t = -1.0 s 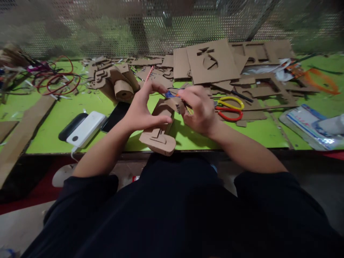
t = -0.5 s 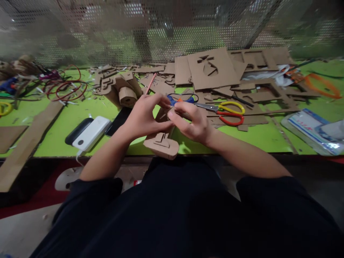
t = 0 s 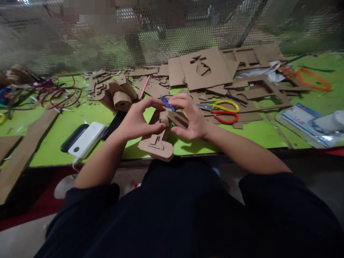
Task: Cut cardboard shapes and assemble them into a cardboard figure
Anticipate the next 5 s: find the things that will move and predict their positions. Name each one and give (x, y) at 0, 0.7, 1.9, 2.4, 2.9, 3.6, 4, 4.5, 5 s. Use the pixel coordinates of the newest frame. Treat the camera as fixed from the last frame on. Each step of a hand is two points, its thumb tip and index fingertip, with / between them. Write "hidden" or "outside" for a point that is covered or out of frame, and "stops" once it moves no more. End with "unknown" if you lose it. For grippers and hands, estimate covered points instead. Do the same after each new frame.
teardrop cardboard piece with bent tab: (177, 119) (176, 121) (172, 121) (172, 120) (172, 121) (173, 121) (168, 123) stops
left hand: (165, 126)/(163, 108) (167, 127)/(167, 109) (163, 121)/(165, 108) (164, 122)/(164, 112) (165, 123)/(165, 111) (166, 128)/(166, 115) stops
right hand: (173, 130)/(168, 105) (170, 139)/(166, 113) (167, 128)/(168, 115) (167, 126)/(166, 115) (163, 127)/(165, 116) (171, 126)/(166, 119) (170, 141)/(161, 109) (168, 138)/(162, 107) (169, 130)/(163, 119)

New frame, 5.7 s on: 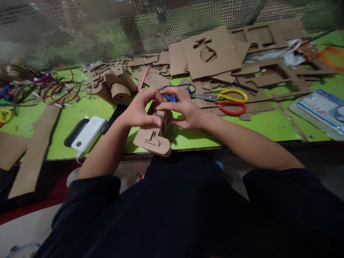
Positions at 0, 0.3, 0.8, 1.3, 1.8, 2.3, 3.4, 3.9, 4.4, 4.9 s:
boxy cardboard figure part with rounded foot: (154, 133) (154, 132) (153, 132) (153, 132) (155, 126) (147, 125) (142, 127) (143, 128) (141, 128) (145, 127)
teardrop cardboard piece with bent tab: (166, 119) (166, 118) (166, 117) (167, 120) (162, 119) (158, 114) stops
black pen: (246, 87) (246, 87) (246, 87) (246, 87) (246, 87) (246, 87) (246, 87) (242, 88) (216, 89) (186, 117)
left hand: (163, 128)/(161, 108) (168, 127)/(166, 109) (167, 125)/(166, 112) (165, 126)/(167, 110) (162, 129)/(172, 111) (156, 125)/(163, 109) (148, 137)/(160, 109) (152, 133)/(161, 110) (154, 124)/(159, 108) (156, 124)/(161, 108)
right hand: (167, 121)/(157, 109) (166, 121)/(157, 109) (171, 112)/(162, 99) (179, 134)/(173, 132) (171, 135)/(163, 132) (173, 134)/(175, 134) (247, 68)/(252, 66) (241, 91)/(245, 84) (196, 102)/(200, 94) (168, 117)/(172, 117)

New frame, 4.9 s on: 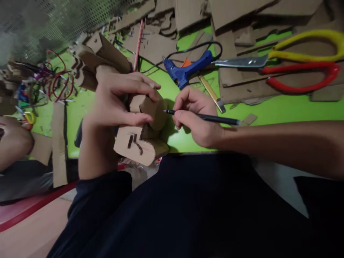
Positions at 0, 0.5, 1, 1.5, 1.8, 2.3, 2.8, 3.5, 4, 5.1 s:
black pen: (202, 117) (203, 110) (200, 120) (197, 118) (197, 118) (195, 119) (194, 119) (195, 118) (196, 116) (198, 112)
right hand: (172, 114)/(179, 113) (170, 109)/(177, 109) (160, 125)/(175, 122) (158, 122)/(172, 118) (158, 124)/(172, 119) (160, 125)/(171, 120) (159, 124)/(170, 119) (156, 122)/(170, 115) (157, 119)/(172, 113) (160, 112)/(175, 109)

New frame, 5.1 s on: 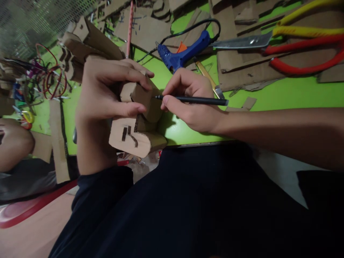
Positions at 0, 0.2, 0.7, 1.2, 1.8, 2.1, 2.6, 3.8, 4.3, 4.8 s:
black pen: (192, 100) (192, 100) (193, 98) (193, 98) (191, 98) (190, 99) (186, 103) (181, 112) (181, 111) (175, 112)
right hand: (153, 102)/(169, 99) (156, 101)/(169, 98) (154, 97)/(171, 97) (164, 94)/(172, 97) (166, 97)/(173, 100) (165, 99)/(173, 102) (164, 104)/(172, 107) (158, 119)/(166, 117) (156, 120)/(164, 116) (150, 120)/(163, 115)

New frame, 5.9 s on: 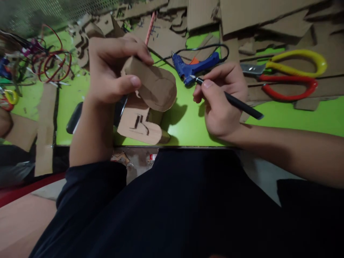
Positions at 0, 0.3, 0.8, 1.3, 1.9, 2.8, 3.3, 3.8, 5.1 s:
boxy cardboard figure part with rounded foot: (142, 116) (142, 116) (142, 116) (142, 116) (142, 116) (154, 84) (143, 76) (128, 82) (128, 82)
teardrop cardboard piece with bent tab: (156, 86) (147, 80) (155, 77) (170, 54) (250, 82) (214, 101) (227, 94) (227, 95) (186, 109)
black pen: (228, 98) (206, 98) (185, 117) stops
left hand: (143, 97)/(150, 65) (121, 79)/(131, 50) (129, 59)/(141, 29) (116, 81)/outside (157, 126)/(137, 99) (157, 111)/(133, 64) (111, 61)/(127, 78) unknown
right hand: (198, 80)/(204, 83) (182, 88)/(183, 89) (185, 87)/(178, 86) (195, 74)/(211, 90) (270, 105)/(266, 120) (225, 124)/(224, 132) (233, 123)/(232, 128) (232, 122)/(229, 127) (222, 108)/(227, 81)

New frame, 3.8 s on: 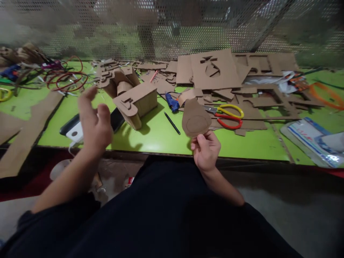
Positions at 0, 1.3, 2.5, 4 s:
teardrop cardboard piece with bent tab: (195, 118) (172, 123) (175, 128) (164, 103)
yellow utility knife: hidden (191, 119) (179, 142) hidden
right hand: (198, 133)/(199, 139) (195, 128)/(198, 113) (177, 146)/(174, 144) (172, 104)/(172, 106)

